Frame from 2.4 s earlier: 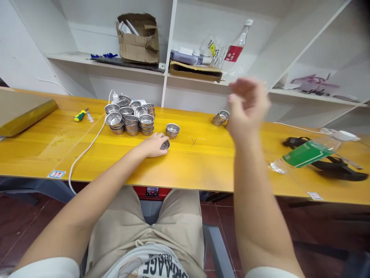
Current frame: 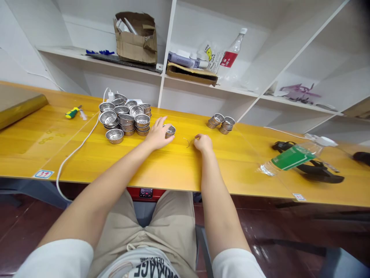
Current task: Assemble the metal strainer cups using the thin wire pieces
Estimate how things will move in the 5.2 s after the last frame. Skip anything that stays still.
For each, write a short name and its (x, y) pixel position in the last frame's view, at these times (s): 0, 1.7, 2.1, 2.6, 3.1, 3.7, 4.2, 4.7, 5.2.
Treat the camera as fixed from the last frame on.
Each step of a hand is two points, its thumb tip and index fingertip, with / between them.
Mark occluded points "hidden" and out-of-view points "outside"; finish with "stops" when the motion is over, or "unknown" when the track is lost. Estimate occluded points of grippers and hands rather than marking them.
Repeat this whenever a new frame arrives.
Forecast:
perforated metal strainer cup: (170, 130) (172, 135) (172, 138) (171, 137) (171, 136) (172, 135) (174, 134) (174, 135) (164, 137)
thin wire piece: (190, 143) (186, 132) hidden hidden hidden hidden hidden hidden hidden
left hand: (172, 138)/(171, 130) (172, 141)/(171, 126) (174, 145)/(174, 128) (174, 143)/(173, 129) (173, 141)/(172, 128) (174, 141)/(173, 127) (174, 140)/(175, 126) (174, 140)/(175, 126) (165, 143)/(163, 133)
right hand: (196, 140)/(195, 138) (187, 131)/(185, 130) (180, 133)/(179, 129) (177, 134)/(175, 131) (176, 135)/(172, 134) (175, 133)/(175, 135) (175, 135)/(177, 136) (175, 134)/(176, 136) (187, 140)/(187, 139)

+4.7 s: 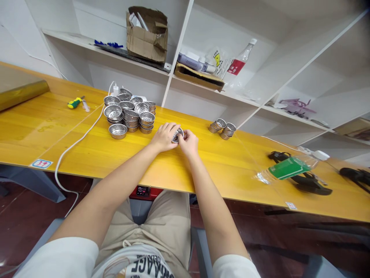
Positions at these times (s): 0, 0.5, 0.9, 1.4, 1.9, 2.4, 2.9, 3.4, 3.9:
perforated metal strainer cup: (177, 135) (167, 136) (135, 143) (115, 122) (118, 129) (120, 128) (116, 130) stops
left hand: (177, 140)/(180, 127) (168, 142)/(167, 132) (139, 148)/(137, 139) (123, 128)/(114, 117) (126, 134)/(124, 122) (129, 134)/(126, 118) (175, 143)/(173, 136) (174, 146)/(171, 130) (172, 143)/(170, 128)
right hand: (179, 134)/(179, 136) (189, 141)/(189, 140) (188, 143)/(189, 144) (191, 138)/(190, 138) (189, 137)/(188, 137) (189, 136)/(188, 135) (189, 134)/(187, 132) (180, 127)/(177, 128) (174, 132)/(172, 130)

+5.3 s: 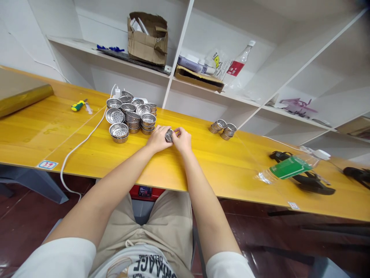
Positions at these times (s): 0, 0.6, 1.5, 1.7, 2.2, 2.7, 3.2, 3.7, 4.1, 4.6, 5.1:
perforated metal strainer cup: (169, 136) (170, 135) (171, 134) (172, 133) (120, 119) (120, 126) (118, 124) (117, 125) (116, 125) (117, 128) (121, 124)
left hand: (171, 141)/(172, 129) (170, 141)/(172, 126) (170, 139)/(173, 126) (170, 139)/(173, 125) (127, 126)/(123, 110) (125, 132)/(122, 118) (123, 134)/(123, 118) (119, 136)/(125, 119) (119, 135)/(121, 116) (119, 134)/(119, 126) (117, 134)/(122, 127)
right hand: (173, 133)/(173, 133) (175, 131)/(175, 132) (174, 132)/(175, 132) (173, 129)/(175, 130) (177, 126)/(175, 129) (174, 128)/(174, 131) (173, 130)/(172, 131) (172, 131)/(172, 132) stops

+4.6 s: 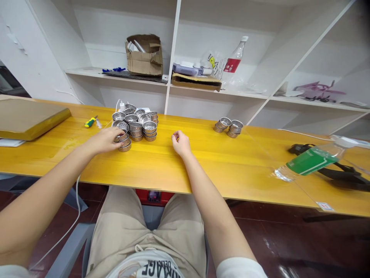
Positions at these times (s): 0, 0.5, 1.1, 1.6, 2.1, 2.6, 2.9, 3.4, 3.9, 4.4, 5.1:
perforated metal strainer cup: (218, 127) (218, 127) (218, 127) (218, 127) (218, 127) (218, 127) (218, 127) (216, 128) (177, 142) (171, 139) (172, 138)
short stack of metal strainer cups: (224, 124) (224, 124) (224, 124) (224, 124) (224, 124) (224, 124) (224, 124) (224, 123) (184, 140) (174, 135) (178, 132)
left hand: (124, 143)/(124, 136) (122, 143)/(127, 136) (124, 143)/(126, 139) (127, 143)/(125, 139) (124, 144)/(118, 141) (143, 153)/(137, 156) (179, 152)/(177, 154) (183, 150)/(180, 151) (182, 149)/(176, 130) (177, 145)/(172, 129) (178, 145)/(172, 132)
right hand: (173, 136)/(173, 136) (173, 136)/(172, 138) (173, 136)/(173, 138) (173, 137)/(172, 138) (173, 137)/(172, 138) (176, 135)/(175, 135) (202, 128)/(207, 125) (219, 127)/(221, 127) (183, 143)/(189, 142) (170, 135)/(175, 139) (173, 135)/(180, 138)

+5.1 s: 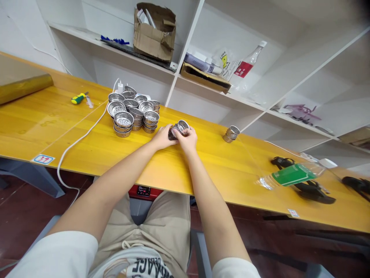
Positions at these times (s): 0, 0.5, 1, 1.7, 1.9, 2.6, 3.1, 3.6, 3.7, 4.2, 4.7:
short stack of metal strainer cups: (182, 128) (196, 133) stops
left hand: (178, 141)/(174, 127) (176, 139)/(172, 128) (174, 141)/(179, 132) (174, 142)/(179, 127) (173, 144)/(180, 128) (175, 144)/(175, 131) (171, 140)/(173, 129) (171, 140)/(174, 131) stops
right hand: (175, 130)/(181, 135) (186, 134)/(192, 136) (176, 134)/(180, 132) (178, 134)/(177, 134) (175, 133)/(176, 139) (185, 124)/(186, 135) (182, 137)/(179, 139) (180, 140)/(179, 140) (179, 140)/(179, 140) (179, 138)/(178, 139) (178, 137)/(178, 137)

